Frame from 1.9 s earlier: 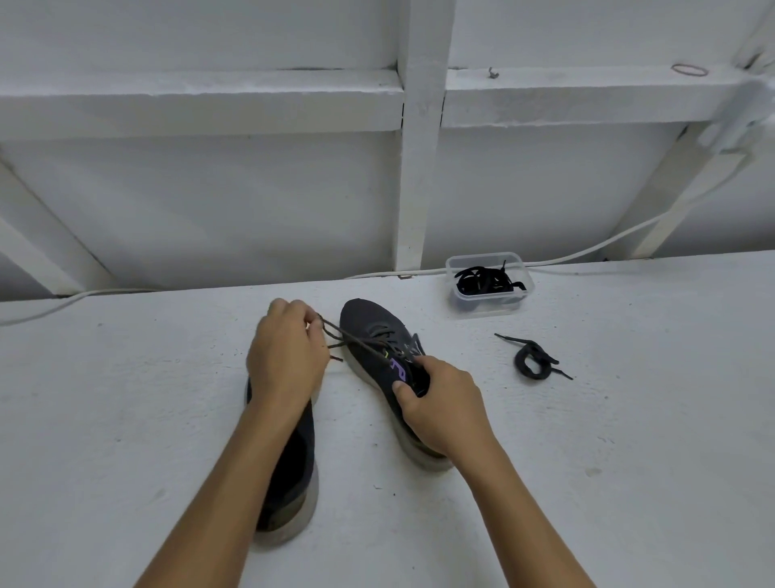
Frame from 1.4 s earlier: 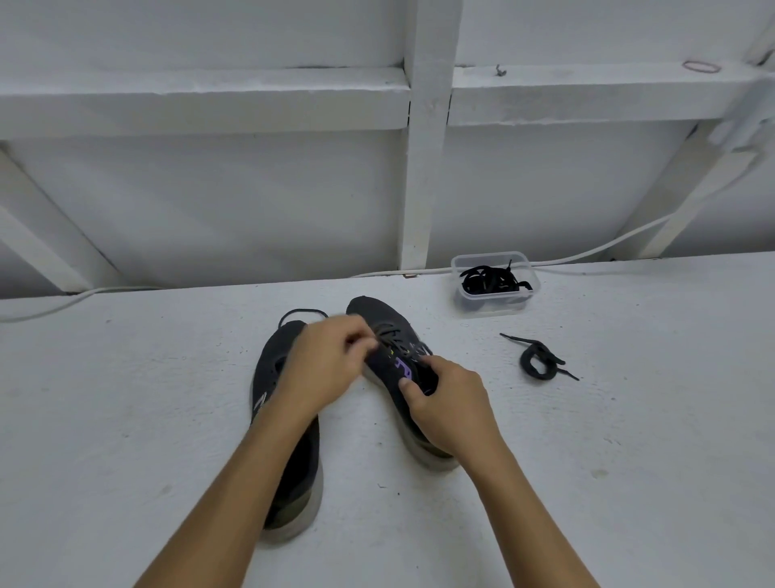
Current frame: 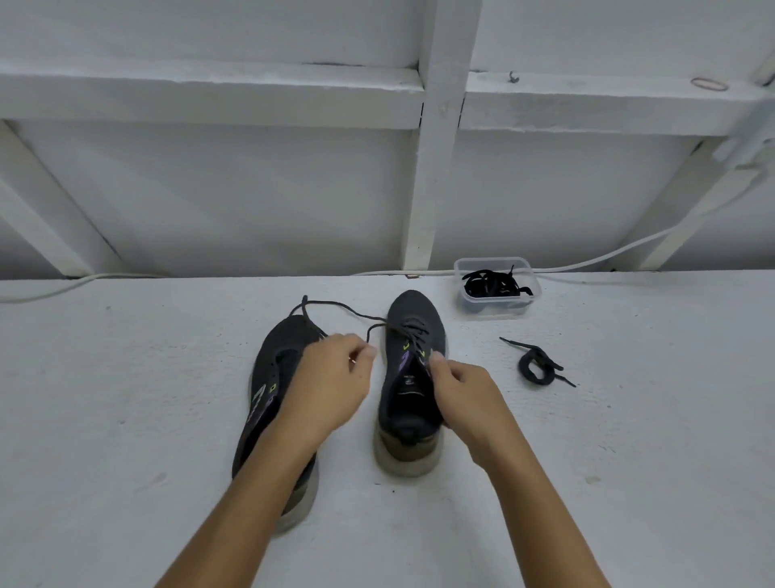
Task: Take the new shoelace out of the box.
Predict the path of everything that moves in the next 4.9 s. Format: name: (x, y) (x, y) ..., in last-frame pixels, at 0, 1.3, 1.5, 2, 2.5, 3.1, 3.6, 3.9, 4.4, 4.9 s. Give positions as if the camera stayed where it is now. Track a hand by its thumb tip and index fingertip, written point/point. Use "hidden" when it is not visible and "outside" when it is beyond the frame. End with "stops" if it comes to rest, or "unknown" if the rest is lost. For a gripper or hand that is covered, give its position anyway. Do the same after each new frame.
long dark gray shoelace: (369, 321) (386, 321) (386, 320) (388, 320) (395, 323) (398, 325) (410, 331) (420, 335) (420, 334) (413, 335)
left hand: (369, 346)/(370, 352) (430, 388)/(404, 363) (427, 386)/(404, 361) (426, 381)/(405, 357) (425, 381)/(404, 359) (425, 382)/(403, 358) (426, 382)/(404, 362) (425, 382)/(404, 360) (424, 381)/(404, 362) (418, 363)/(405, 379)
right hand: (432, 353)/(428, 397) (427, 353)/(427, 361) (427, 343)/(427, 355) (417, 358)/(420, 370) (416, 361)/(419, 370) (426, 363)/(426, 371) (431, 347)/(442, 364) (464, 334)/(458, 339) (462, 339)/(454, 339) (445, 353)/(451, 331)

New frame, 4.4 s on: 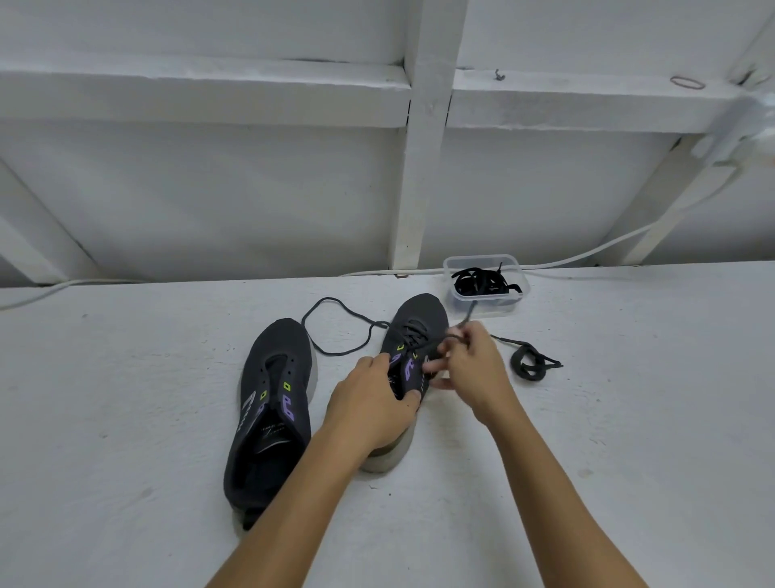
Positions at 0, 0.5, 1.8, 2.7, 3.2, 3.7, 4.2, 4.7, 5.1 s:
long dark gray shoelace: (412, 335) (405, 336) (398, 339) (395, 341) (393, 340) (391, 336) (377, 332) (373, 326) (346, 319)
left hand: (418, 382)/(396, 363) (411, 365)/(398, 381) (391, 342)/(386, 340) (382, 350)/(378, 358) (393, 349)/(384, 356) (392, 353)/(386, 357) (388, 345)/(365, 367) (386, 341)/(374, 364) (310, 296)/(317, 309)
right hand: (454, 338)/(446, 338) (438, 353)/(443, 330) (397, 377)/(407, 368) (398, 373)/(408, 367) stops

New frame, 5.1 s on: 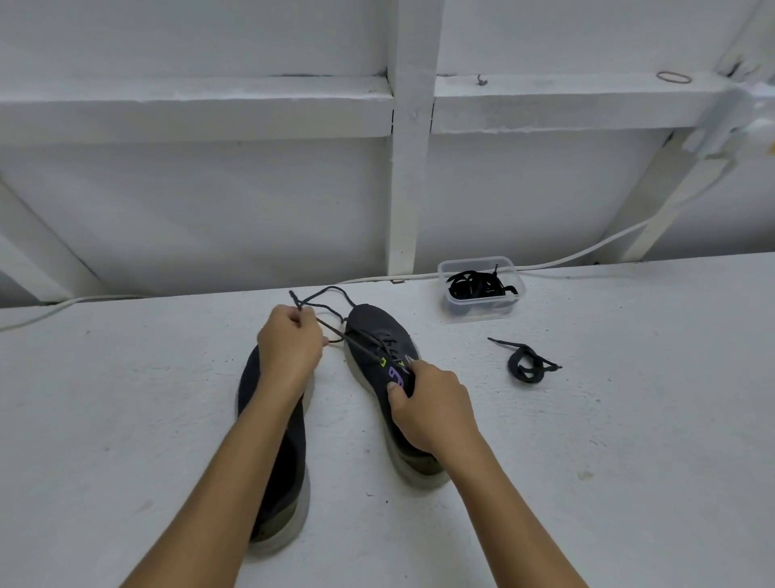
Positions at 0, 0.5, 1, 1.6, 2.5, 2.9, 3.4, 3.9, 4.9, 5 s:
long dark gray shoelace: (339, 327) (357, 327) (364, 321) (364, 320) (364, 328) (378, 342) (391, 342) (393, 344) (406, 345) (405, 344)
left hand: (303, 306)/(310, 318) (364, 339)/(367, 353) (380, 356)/(370, 348) (407, 403)/(395, 374) (405, 387)/(379, 349) (404, 388)/(381, 354) (405, 387)/(382, 356) (404, 389)/(375, 350) stops
right hand: (392, 378)/(401, 375) (393, 376)/(401, 373) (412, 366)/(402, 379) (405, 350)/(404, 357) (402, 360)/(404, 368) (400, 364)/(404, 370) (402, 359)/(405, 370) (410, 348)/(413, 362) (447, 328)/(440, 338) (419, 344)/(416, 353)

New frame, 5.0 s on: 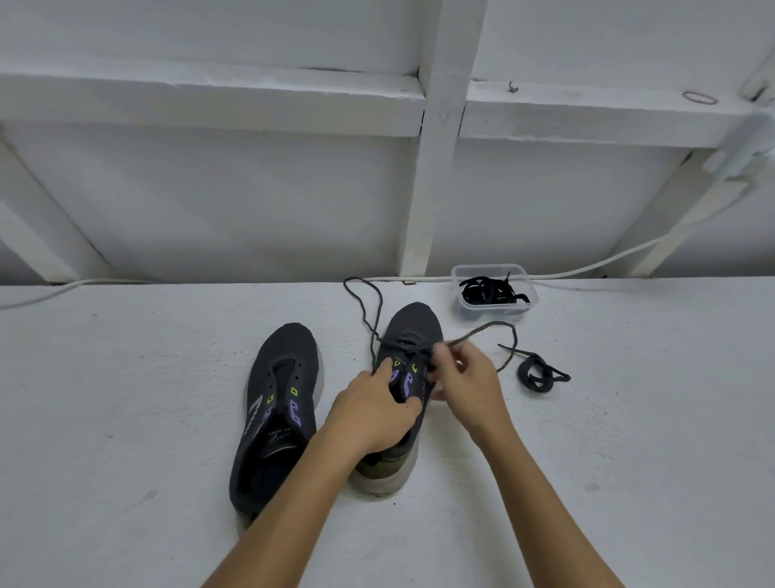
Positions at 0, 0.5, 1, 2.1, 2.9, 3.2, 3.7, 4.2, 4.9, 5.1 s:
black sneaker with lace: (402, 392) (401, 391) (401, 392) (417, 397) (414, 391) stops
long dark gray shoelace: (420, 346) (417, 344) (416, 345) (406, 350) (417, 348) (418, 347) (410, 350) (408, 348) (391, 336) (398, 343)
left hand: (417, 392)/(387, 350) (416, 392)/(388, 349) (416, 392)/(387, 350) (390, 367)/(391, 364) (391, 339)/(387, 339) (392, 346)/(393, 344) (400, 357)/(389, 355) (399, 338)/(387, 348) (350, 303)/(353, 310) (405, 359)/(398, 360)
right hand: (434, 346)/(430, 356) (429, 356)/(430, 367) (420, 363)/(420, 361) (424, 369)/(426, 356) (404, 386)/(418, 386) (406, 384)/(417, 382) (407, 382)/(417, 379) stops

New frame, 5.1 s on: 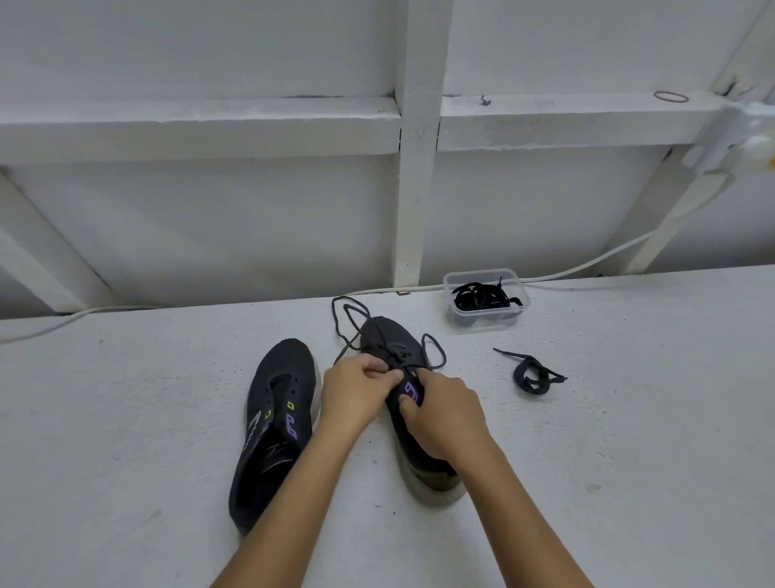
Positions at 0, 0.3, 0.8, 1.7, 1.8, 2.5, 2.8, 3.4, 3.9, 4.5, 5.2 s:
long dark gray shoelace: (390, 353) (387, 348) (367, 342) (353, 343) (352, 342) (352, 343) (351, 338) (362, 338) (366, 334) (373, 332) (381, 330)
left hand: (398, 368)/(391, 370) (370, 344)/(374, 353) (340, 329)/(345, 336) (326, 333)/(330, 341) (327, 336)/(332, 345) (366, 347)/(368, 359) (360, 352)/(365, 358) (410, 370)/(400, 365) (432, 415)/(394, 363) (436, 413)/(394, 363) (428, 403)/(394, 354)
right hand: (402, 386)/(414, 385) (403, 387)/(414, 385) (404, 386)/(417, 389) (404, 384)/(416, 387) (405, 384)/(418, 387) (404, 385)/(415, 385) (404, 386)/(416, 389) (433, 374)/(420, 381) (418, 364)/(417, 369) (422, 362)/(422, 364) (434, 346)/(435, 351)

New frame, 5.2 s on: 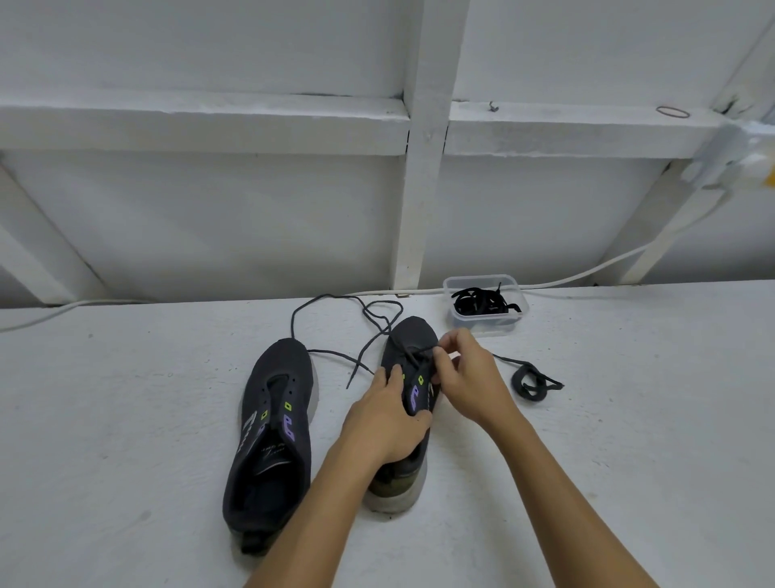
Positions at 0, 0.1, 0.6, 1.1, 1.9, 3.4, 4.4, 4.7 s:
long dark gray shoelace: (383, 332) (384, 331) (392, 334) (397, 343) (405, 346) (420, 349) stops
right hand: (435, 350)/(436, 355) (434, 348)/(435, 352) (440, 344)/(444, 350) (455, 335)/(454, 344) (424, 364)/(425, 367) (454, 344)/(454, 350) (426, 364)/(424, 370) (435, 356)/(431, 360)

